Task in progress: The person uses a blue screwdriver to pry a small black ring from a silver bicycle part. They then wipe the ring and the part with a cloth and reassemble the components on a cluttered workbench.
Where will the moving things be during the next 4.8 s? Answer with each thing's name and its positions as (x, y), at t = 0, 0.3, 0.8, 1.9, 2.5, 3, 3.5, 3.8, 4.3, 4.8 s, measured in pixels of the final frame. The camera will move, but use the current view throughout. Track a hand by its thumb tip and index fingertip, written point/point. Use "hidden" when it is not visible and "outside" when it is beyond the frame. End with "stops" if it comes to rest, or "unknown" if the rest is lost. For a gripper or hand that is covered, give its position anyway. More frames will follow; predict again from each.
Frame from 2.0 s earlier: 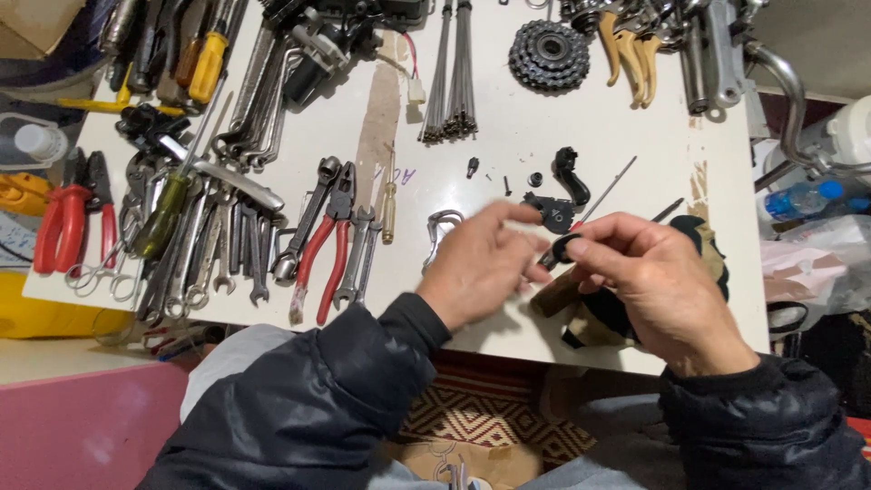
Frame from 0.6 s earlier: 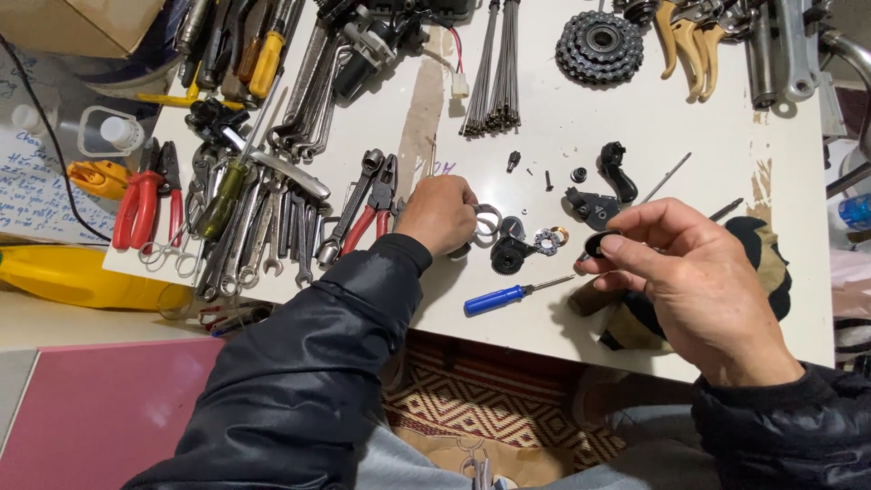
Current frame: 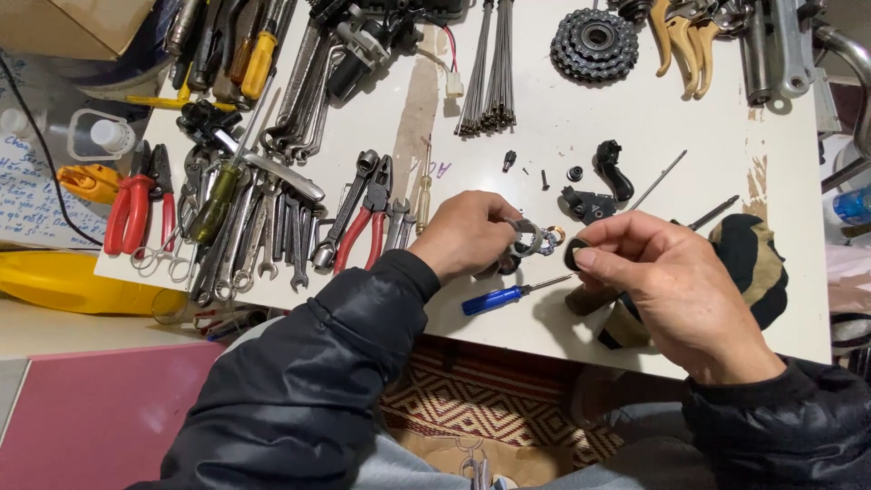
small black ring: (576, 253) (570, 257) (564, 258) (515, 219) hidden hidden hidden hidden hidden hidden
silver bicycle shifter housing: (524, 238) (537, 248) (532, 271) (477, 201) (480, 203) (548, 226) (592, 236) (603, 257) (614, 259) (600, 261)
black and tan cloth: (708, 275) (708, 275) (708, 275) (708, 275) (708, 275) (695, 293) (722, 279) (732, 282) (693, 298) (707, 285)
left hand: (501, 232)/(520, 227) (519, 245)/(539, 241) (535, 247)/(549, 245) (467, 180)/(487, 184) (469, 180)/(487, 183) (533, 203)/(559, 195) (582, 213)/(605, 206) (600, 217)/(630, 205) (630, 245)/(621, 199) (602, 228)/(619, 209)
right hand: (581, 254)/(579, 243) (576, 258)/(570, 246) (568, 257)/(562, 246) (523, 217)/(519, 205) (566, 193)/(572, 171) (725, 252)/(763, 240) (757, 236)/(752, 216) (640, 280)/(638, 240) (626, 265)/(607, 253) (639, 266)/(628, 239)

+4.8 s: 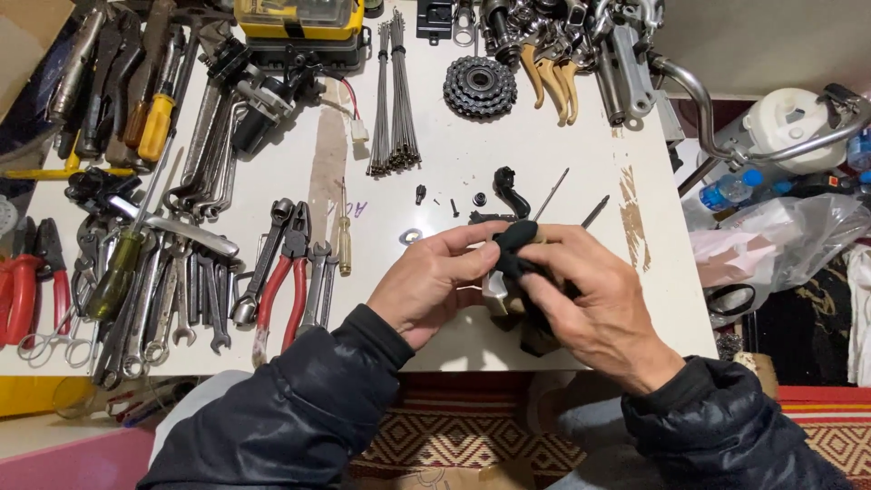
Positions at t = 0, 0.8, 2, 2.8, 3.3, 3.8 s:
black and tan cloth: (528, 289) (531, 300) (521, 286) (519, 298) (520, 277) (542, 307)
left hand: (496, 247)/(511, 228) (505, 263)/(503, 223) (490, 249)/(505, 218) (488, 243)/(505, 233) (493, 241)/(508, 253) (485, 242)/(511, 219)
right hand: (529, 275)/(517, 253) (516, 284)/(499, 268) (517, 289)/(503, 250) (518, 297)/(487, 276) (518, 280)/(499, 260) (528, 287)/(503, 258)

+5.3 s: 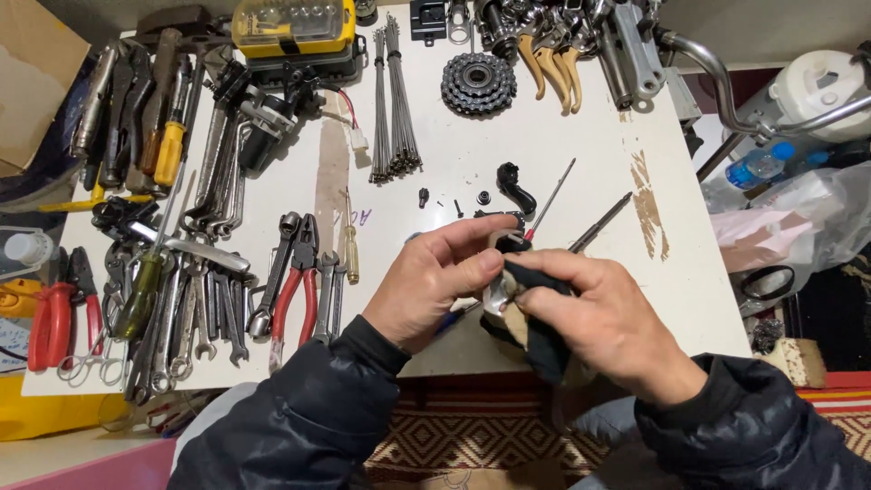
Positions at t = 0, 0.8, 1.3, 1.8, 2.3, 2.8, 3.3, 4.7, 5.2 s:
silver bicycle shifter housing: (498, 279) (496, 274) (477, 263) (461, 249) (474, 273) (492, 279) (483, 272) (487, 271) (476, 263)
black and tan cloth: (536, 320) (527, 320) (536, 312) (557, 295) (519, 308) (528, 317) (536, 314) (540, 321) (649, 292)
left hand: (500, 257)/(517, 223) (496, 257)/(507, 224) (471, 234)/(484, 240) (451, 218)/(489, 248) (478, 234)/(501, 255) (487, 251)/(501, 237) (476, 237)/(503, 224) (482, 243)/(504, 212) (464, 238)/(489, 211)
right hand: (526, 296)/(496, 266) (522, 296)/(494, 263) (537, 294)/(512, 258) (573, 247)/(533, 234) (510, 297)/(489, 254) (514, 303)/(488, 252) (529, 295)/(502, 250) (537, 287)/(510, 252) (694, 213)/(692, 188)

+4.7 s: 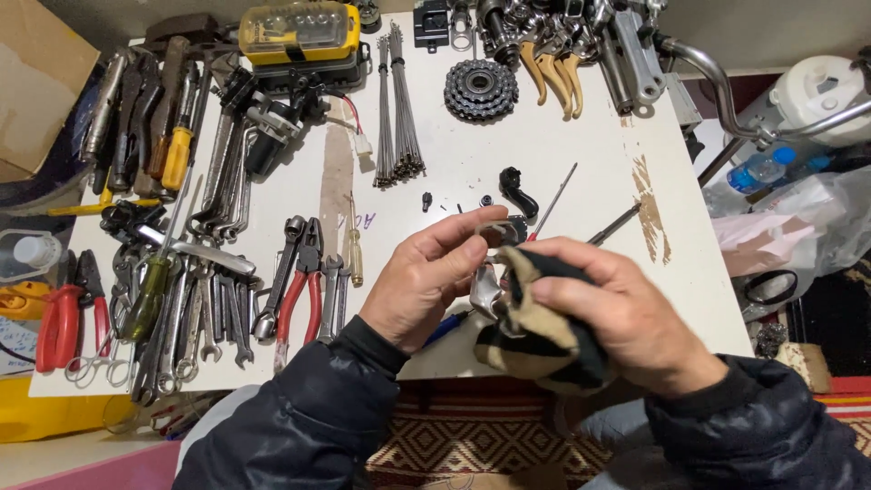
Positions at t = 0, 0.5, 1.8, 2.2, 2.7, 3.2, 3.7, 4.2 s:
silver bicycle shifter housing: (489, 272) (478, 264) (458, 215) (378, 218) (384, 221) (373, 226) (391, 215) (420, 217)
black and tan cloth: (542, 321) (652, 292) (586, 312) (604, 306) (623, 256) stops
left hand: (484, 244)/(505, 214) (467, 240)/(490, 213) (443, 189)/(470, 186) (366, 204)/(378, 193) (370, 208)/(385, 197) (360, 218)/(378, 198) (383, 211)/(389, 185) (413, 213)/(422, 183)
right hand: (539, 289)/(511, 254) (693, 216)/(691, 191) (586, 259)/(569, 218) (576, 234)/(589, 212) (425, 247)/(433, 236) (426, 240)/(423, 228) (431, 215)/(435, 187) (434, 204)/(438, 182)

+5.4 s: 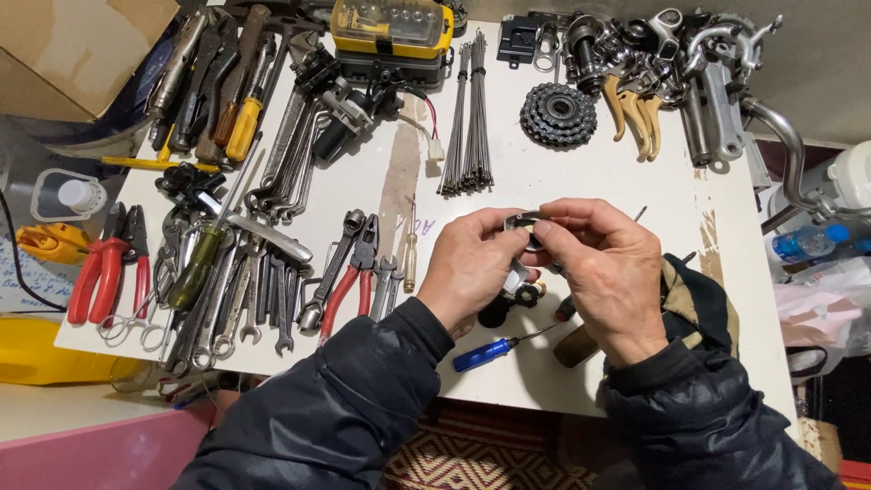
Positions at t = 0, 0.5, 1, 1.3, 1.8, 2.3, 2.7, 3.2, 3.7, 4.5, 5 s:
small black ring: (524, 220) (532, 226) (532, 228) (527, 226) (530, 234) (527, 232) (526, 236) (533, 245) hidden hidden (544, 236)
silver bicycle shifter housing: (520, 248) (523, 256) (522, 258) (519, 256) (524, 262) (523, 263) (525, 261) (531, 266) (518, 225) (526, 232) (540, 255)
left hand: (530, 230)/(533, 219) (523, 239)/(527, 223) (531, 245)/(535, 230) (521, 241)/(528, 230) (519, 248)/(518, 241) (518, 249)/(524, 235) (523, 242)/(535, 229) (535, 251)/(541, 231) (528, 226)/(545, 220) (523, 231)/(548, 237) (543, 240)/(554, 229)
right hand: (534, 226)/(539, 205) (530, 235)/(544, 202) (537, 238)/(551, 205) (532, 236)/(547, 213) (535, 249)/(531, 237) (535, 246)/(530, 239) (541, 238)/(531, 226) (554, 242)/(542, 226) (567, 241)/(550, 199) (540, 269)/(550, 210) (571, 244)/(555, 223)

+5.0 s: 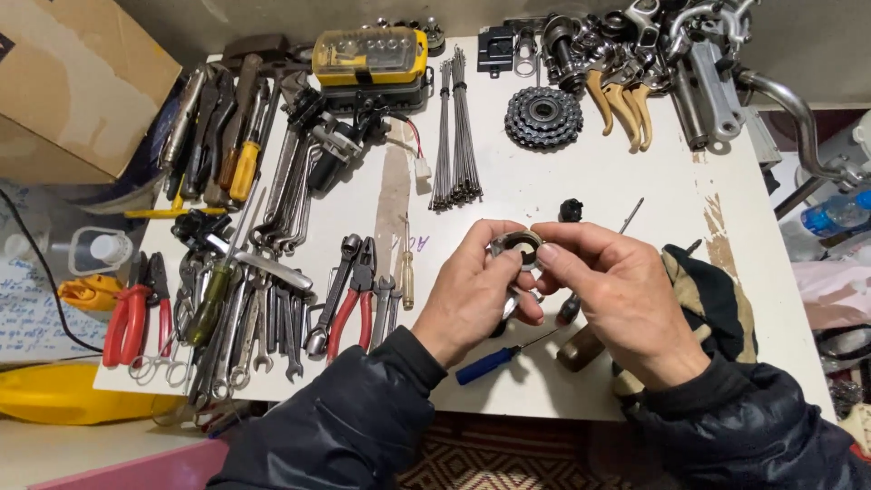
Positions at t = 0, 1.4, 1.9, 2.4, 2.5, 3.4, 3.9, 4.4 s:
small black ring: (519, 246) (530, 259) (526, 260) (528, 258) (528, 260) (455, 229) stops
silver bicycle shifter housing: (517, 265) (527, 286) (527, 288) (532, 288) (533, 290) (459, 247) stops
left hand: (516, 251)/(530, 238) (512, 239)/(547, 261) (510, 247)/(533, 261) (510, 249)/(538, 257) (510, 250)/(540, 257) (438, 212)/(453, 219) (432, 214)/(453, 226) (440, 213)/(461, 228)
right hand: (543, 252)/(530, 232) (529, 262)/(533, 250) (526, 260)/(526, 256) (526, 258)/(524, 255) (523, 259)/(524, 256) (543, 298)/(545, 281) (532, 319)/(534, 282) (535, 315)/(534, 289)

